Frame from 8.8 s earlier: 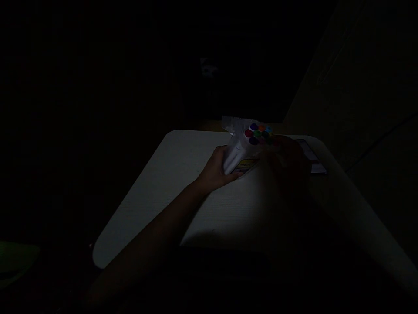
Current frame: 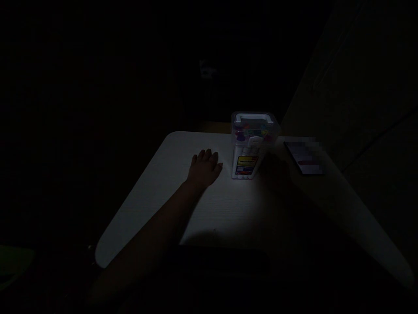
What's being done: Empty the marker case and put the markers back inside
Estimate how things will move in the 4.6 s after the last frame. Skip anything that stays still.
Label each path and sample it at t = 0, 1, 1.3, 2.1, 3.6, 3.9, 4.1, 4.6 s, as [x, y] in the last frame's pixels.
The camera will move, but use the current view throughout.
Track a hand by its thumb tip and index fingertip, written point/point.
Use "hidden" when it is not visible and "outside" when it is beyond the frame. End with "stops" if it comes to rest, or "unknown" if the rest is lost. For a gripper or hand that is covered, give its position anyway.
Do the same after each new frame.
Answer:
left hand: [219, 164]/[215, 154] [219, 164]/[216, 154] [219, 164]/[216, 154] [219, 164]/[215, 154] [244, 177]/[239, 150] [244, 177]/[237, 154] stops

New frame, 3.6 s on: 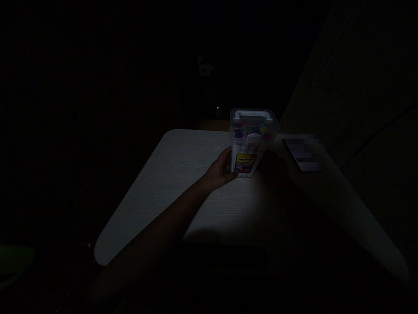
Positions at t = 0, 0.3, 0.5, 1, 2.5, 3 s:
left hand: [242, 174]/[238, 148] [243, 175]/[236, 151] [243, 175]/[236, 152] [244, 176]/[237, 153] [244, 175]/[241, 156] [246, 179]/[243, 161]
right hand: [253, 160]/[257, 151] [271, 143]/[273, 128] [267, 155]/[274, 125] [256, 154]/[250, 131] [257, 155]/[249, 145] [250, 150]/[274, 114]

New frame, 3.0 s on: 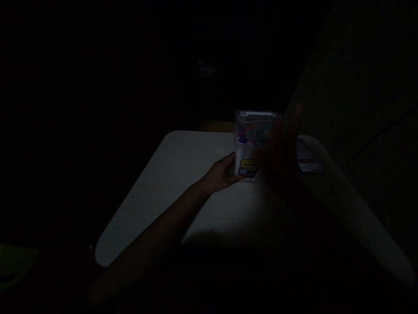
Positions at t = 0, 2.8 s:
clear plastic marker case: [251, 147] [239, 157]
bunch of white markers with colored caps: [249, 150] [242, 155]
left hand: [246, 180]/[244, 162] [224, 152]/[216, 141]
right hand: [251, 151]/[275, 115] [265, 146]/[256, 151]

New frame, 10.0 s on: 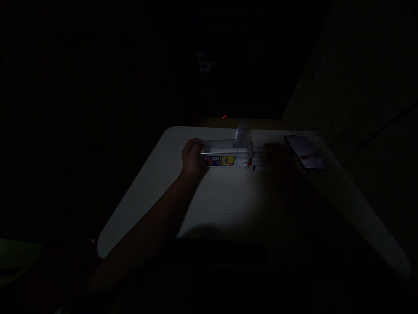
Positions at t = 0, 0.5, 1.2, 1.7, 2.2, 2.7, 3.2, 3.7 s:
right hand: [269, 154]/[262, 145] [261, 151]/[253, 145] [248, 159]/[243, 153] [246, 158]/[240, 152] [246, 156]/[242, 150] [274, 148]/[266, 146] [259, 154]/[254, 148] [257, 156]/[251, 150]

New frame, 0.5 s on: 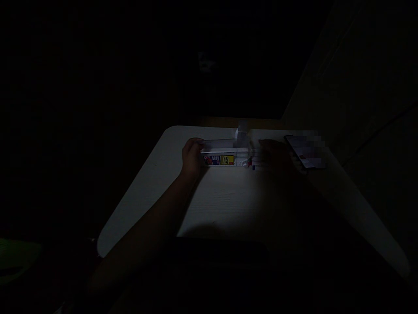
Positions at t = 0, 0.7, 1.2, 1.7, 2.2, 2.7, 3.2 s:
right hand: [261, 151]/[254, 145] [248, 158]/[243, 153] [246, 158]/[240, 151] [246, 155]/[242, 150] [274, 148]/[266, 146] [260, 153]/[254, 148] [258, 156]/[252, 149]

